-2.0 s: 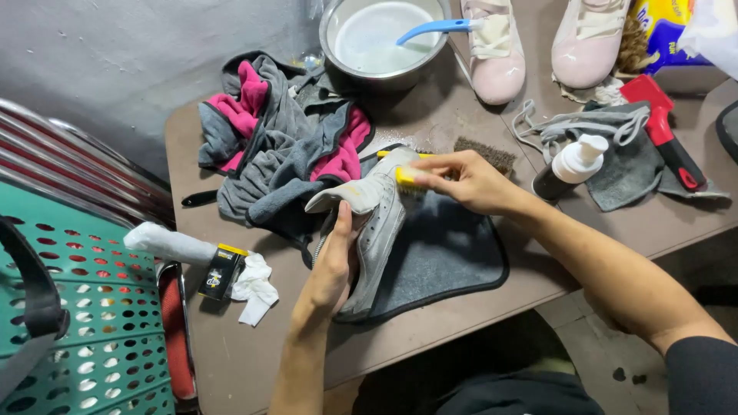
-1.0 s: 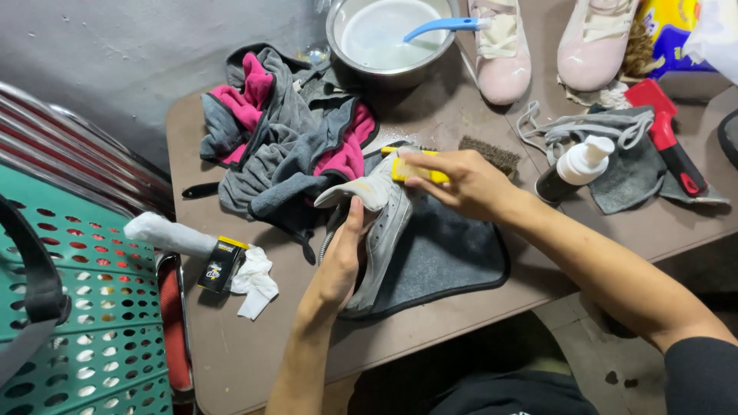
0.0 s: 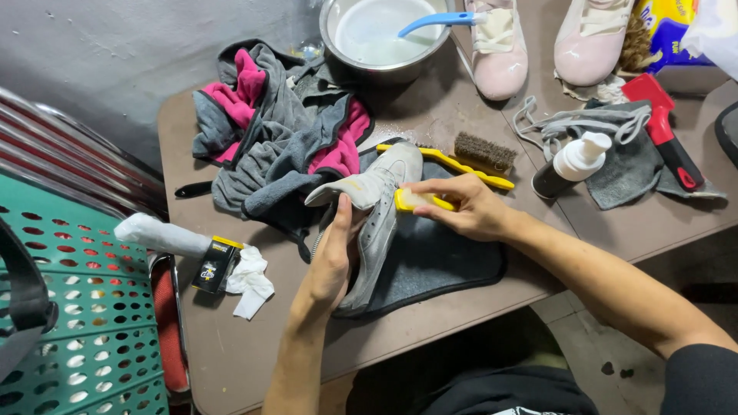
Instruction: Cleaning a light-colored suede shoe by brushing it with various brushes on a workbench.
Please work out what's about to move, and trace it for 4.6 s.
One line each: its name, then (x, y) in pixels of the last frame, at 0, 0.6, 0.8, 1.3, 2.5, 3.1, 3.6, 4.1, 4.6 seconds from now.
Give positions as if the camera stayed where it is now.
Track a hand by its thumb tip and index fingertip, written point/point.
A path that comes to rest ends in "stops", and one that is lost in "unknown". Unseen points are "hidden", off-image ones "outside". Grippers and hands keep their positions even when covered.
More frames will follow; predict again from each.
small yellow suede brush: (426, 202) (420, 188) (418, 206) (421, 193) (418, 184) (420, 175) (422, 189) (408, 187) (409, 175)
right hand: (413, 206)/(398, 186) (409, 198)/(398, 173) (412, 206)/(398, 193) (415, 192)/(401, 180) (418, 186)/(403, 174) (409, 183)/(397, 161) (409, 197)/(393, 179) (407, 187)/(393, 178) (406, 175)/(393, 161)

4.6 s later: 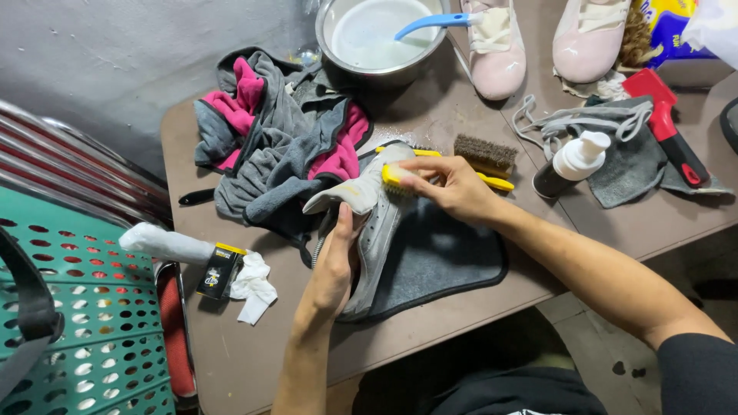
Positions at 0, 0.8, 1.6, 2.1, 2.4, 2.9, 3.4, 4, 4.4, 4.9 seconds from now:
small yellow suede brush: (407, 179) (410, 181) (408, 207) (395, 247) (396, 227) (415, 194) (417, 193) (423, 172) (423, 168) (415, 180)
right hand: (404, 178)/(391, 165) (398, 187)/(388, 169) (395, 217)/(389, 201) (378, 256)/(369, 233) (387, 237)/(376, 214) (402, 199)/(396, 183) (414, 194)/(400, 185) (410, 178)/(398, 158) (410, 170)/(400, 155) (406, 188)/(390, 165)

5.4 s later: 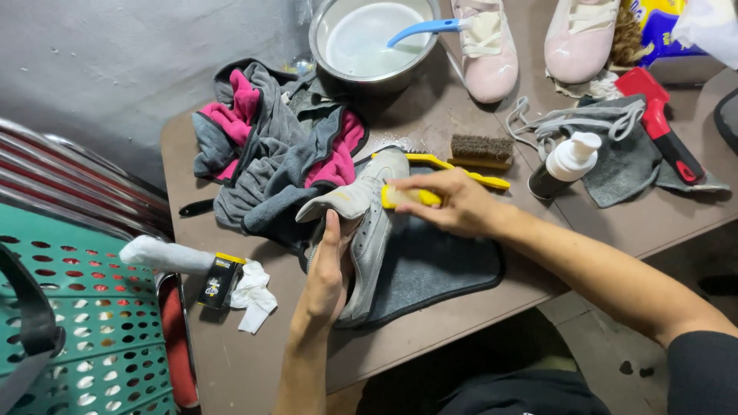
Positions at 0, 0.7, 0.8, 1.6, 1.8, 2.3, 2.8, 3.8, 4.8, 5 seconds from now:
small yellow suede brush: (413, 197) (414, 179) (411, 210) (419, 204) (416, 171) (416, 193) (415, 197) (417, 170) (416, 178) (418, 211)
right hand: (397, 205)/(385, 184) (401, 196)/(389, 175) (399, 220)/(388, 201) (405, 211)/(391, 195) (404, 179)/(392, 161) (402, 201)/(389, 180) (405, 197)/(393, 188) (414, 169)/(399, 161) (405, 186)/(390, 168) (411, 215)/(396, 203)

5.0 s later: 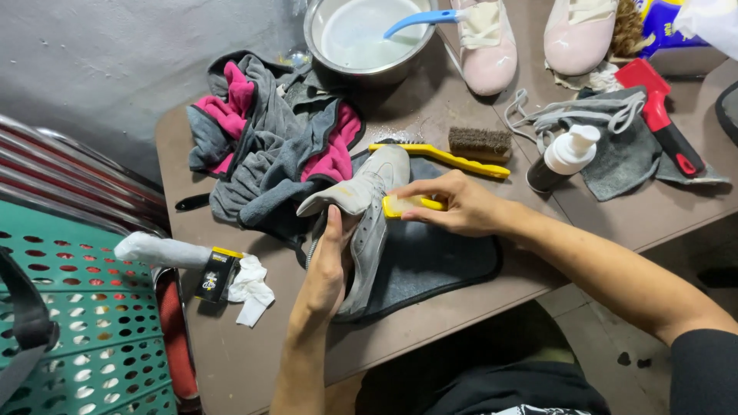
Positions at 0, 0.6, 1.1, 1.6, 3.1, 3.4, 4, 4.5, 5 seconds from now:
small yellow suede brush: (414, 205) (409, 171) (402, 205) (387, 240) (417, 167) (413, 157) (416, 203) (410, 204) (416, 172)
right hand: (407, 209)/(392, 197) (394, 197)/(383, 183) (390, 208)/(379, 190) (378, 250)/(367, 225) (402, 173)/(390, 155) (410, 161)/(397, 144) (407, 209)/(395, 191) (408, 202)/(396, 193) (403, 174)/(394, 157)

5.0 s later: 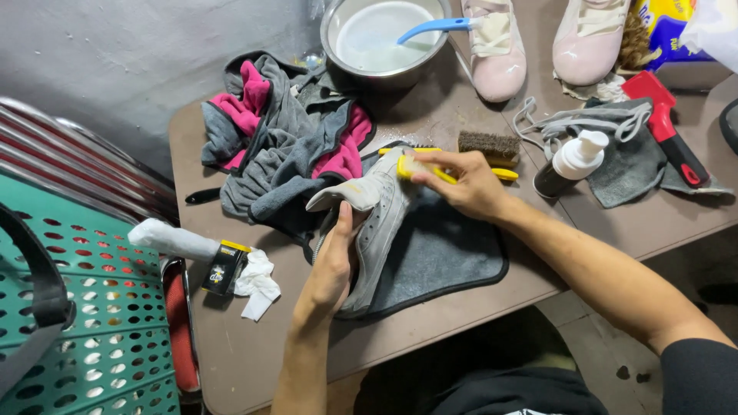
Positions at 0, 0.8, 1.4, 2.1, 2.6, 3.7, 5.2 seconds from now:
small yellow suede brush: (428, 171) (417, 182) (427, 213) (462, 216) (462, 216) (462, 216) (451, 214)
wooden bristle brush: (489, 146) (489, 146) (489, 146) (474, 141) (432, 154) (401, 139) (466, 153)
left hand: (344, 205)/(375, 182) (350, 203)/(386, 184) (351, 202)/(386, 182) (342, 208)/(366, 183) (333, 205)/(368, 181) (328, 207)/(368, 190) (281, 204)/(347, 176)
right hand: (414, 174)/(406, 157) (413, 188)/(402, 173) (415, 218)/(406, 202) (491, 155)/(472, 119) (436, 176)/(435, 128) (440, 144)/(418, 124) (452, 224)/(432, 195)

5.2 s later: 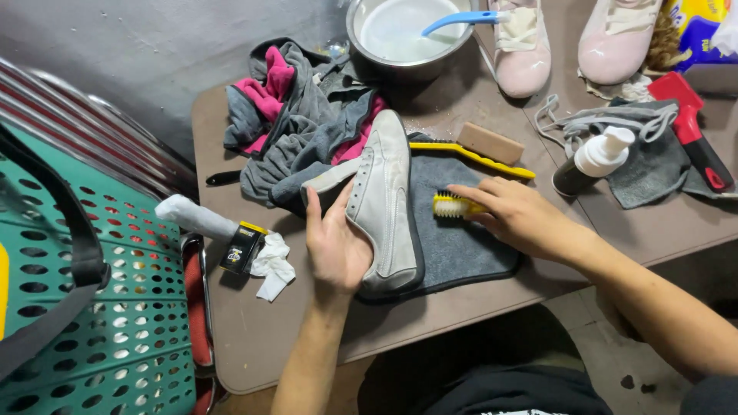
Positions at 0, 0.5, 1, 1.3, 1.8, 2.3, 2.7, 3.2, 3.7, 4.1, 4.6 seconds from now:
light grey suede shoe: (381, 205) (381, 205) (380, 205) (379, 201) (380, 205) (401, 192) (397, 186) (398, 191) (396, 192) (397, 188) (404, 193)
small yellow suede brush: (468, 206) (412, 202) (402, 189) (395, 251) (427, 164) (443, 157) (430, 195) (435, 140) (432, 168) (433, 168) (431, 154)
left hand: (306, 185)/(368, 164) (309, 193)/(368, 165) (307, 192)/(368, 164) (305, 193)/(367, 163) (355, 189)/(363, 166) (387, 224)/(371, 167) (388, 226)/(367, 166) (381, 224)/(360, 163) (386, 222)/(373, 170) (391, 218)/(377, 195) (390, 222)/(375, 209)
right hand: (469, 216)/(450, 187) (410, 217)/(390, 182) (397, 203)/(376, 175) (393, 267)/(365, 248) (431, 173)/(418, 140) (438, 180)/(415, 144) (429, 222)/(405, 206) (420, 161)/(403, 136) (423, 206)/(403, 166) (423, 207)/(405, 169) (417, 188)/(402, 156)

